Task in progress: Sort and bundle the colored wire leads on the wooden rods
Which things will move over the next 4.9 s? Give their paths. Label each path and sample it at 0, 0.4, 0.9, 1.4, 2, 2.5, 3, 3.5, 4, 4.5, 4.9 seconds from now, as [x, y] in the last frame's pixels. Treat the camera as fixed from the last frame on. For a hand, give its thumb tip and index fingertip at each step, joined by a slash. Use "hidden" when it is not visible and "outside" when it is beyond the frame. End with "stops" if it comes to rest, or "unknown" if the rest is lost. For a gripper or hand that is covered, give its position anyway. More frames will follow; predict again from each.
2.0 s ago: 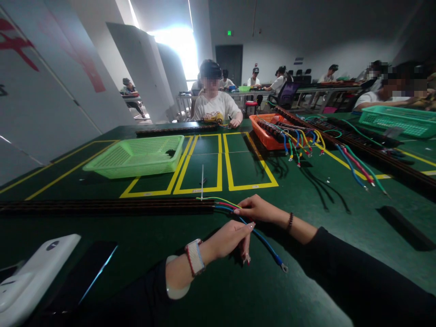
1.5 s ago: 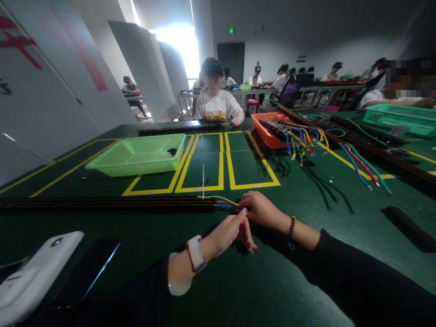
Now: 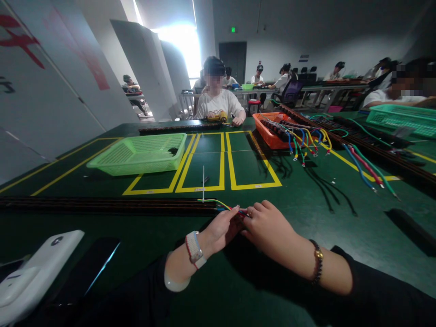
dark rod with colored wire leads and white zip tie: [121, 204] [121, 205] [122, 205] [121, 205] [122, 206] [122, 204] [122, 204] [124, 203] [124, 203] [111, 194] [99, 186]
left hand: [242, 209]/[243, 211] [241, 207]/[244, 212] [239, 204]/[246, 213] [240, 205]/[247, 215] [240, 205]/[247, 216] [238, 205]/[245, 217] [239, 205]/[244, 217] [242, 205]/[249, 215] [251, 216]/[259, 230] [253, 213]/[253, 234] [249, 213]/[250, 231]
right hand: [243, 232]/[245, 222] [246, 230]/[249, 229] [252, 199]/[257, 200] [248, 202]/[258, 201] [254, 223]/[254, 228] [251, 205]/[260, 211] [241, 232]/[248, 216] [264, 232]/[253, 222] [266, 222]/[254, 224] unknown

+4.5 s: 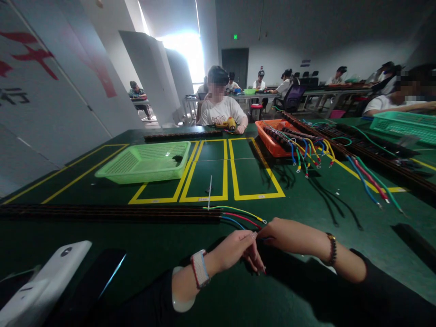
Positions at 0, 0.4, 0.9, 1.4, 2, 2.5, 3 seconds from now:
dark rod with colored wire leads and white zip tie: [123, 213] [112, 206] [106, 207] [101, 206] [133, 199] [135, 200] [144, 202]
left hand: [258, 231]/[257, 252] [253, 231]/[255, 250] [255, 233]/[253, 252] [255, 237]/[259, 250] [224, 213]/[223, 205] [229, 220]/[228, 215] [234, 230]/[232, 205]

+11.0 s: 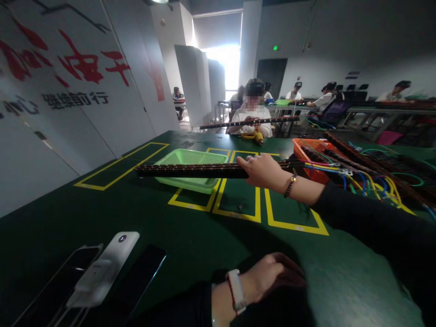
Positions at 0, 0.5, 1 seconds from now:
dark rod with red, yellow and blue wire leads: [218, 171] [216, 199] [213, 207]
left hand: [291, 276]/[300, 270] [253, 235]/[251, 228] [197, 212]/[202, 211]
right hand: [246, 176]/[241, 162] [241, 220]/[244, 203] [245, 230]/[245, 214]

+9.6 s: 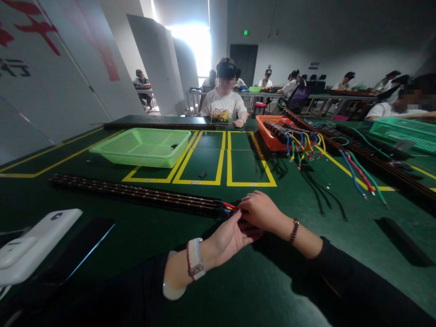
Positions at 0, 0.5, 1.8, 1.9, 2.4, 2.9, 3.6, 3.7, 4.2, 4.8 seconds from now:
left hand: [243, 209]/[255, 214] [237, 205]/[245, 209] [231, 202]/[238, 207] [232, 202]/[238, 208] [233, 205]/[241, 212] [228, 203]/[241, 211] [226, 200]/[244, 208] [226, 200]/[243, 206] [229, 203]/[244, 208] [229, 201]/[244, 213]
right hand: [240, 211]/[243, 215] [238, 214]/[240, 215] [237, 217]/[235, 213] [238, 218]/[236, 213] [245, 218]/[244, 216] [239, 212]/[245, 216] [238, 198]/[243, 199] [238, 200]/[242, 201] [239, 215]/[251, 221] [241, 198]/[254, 204]

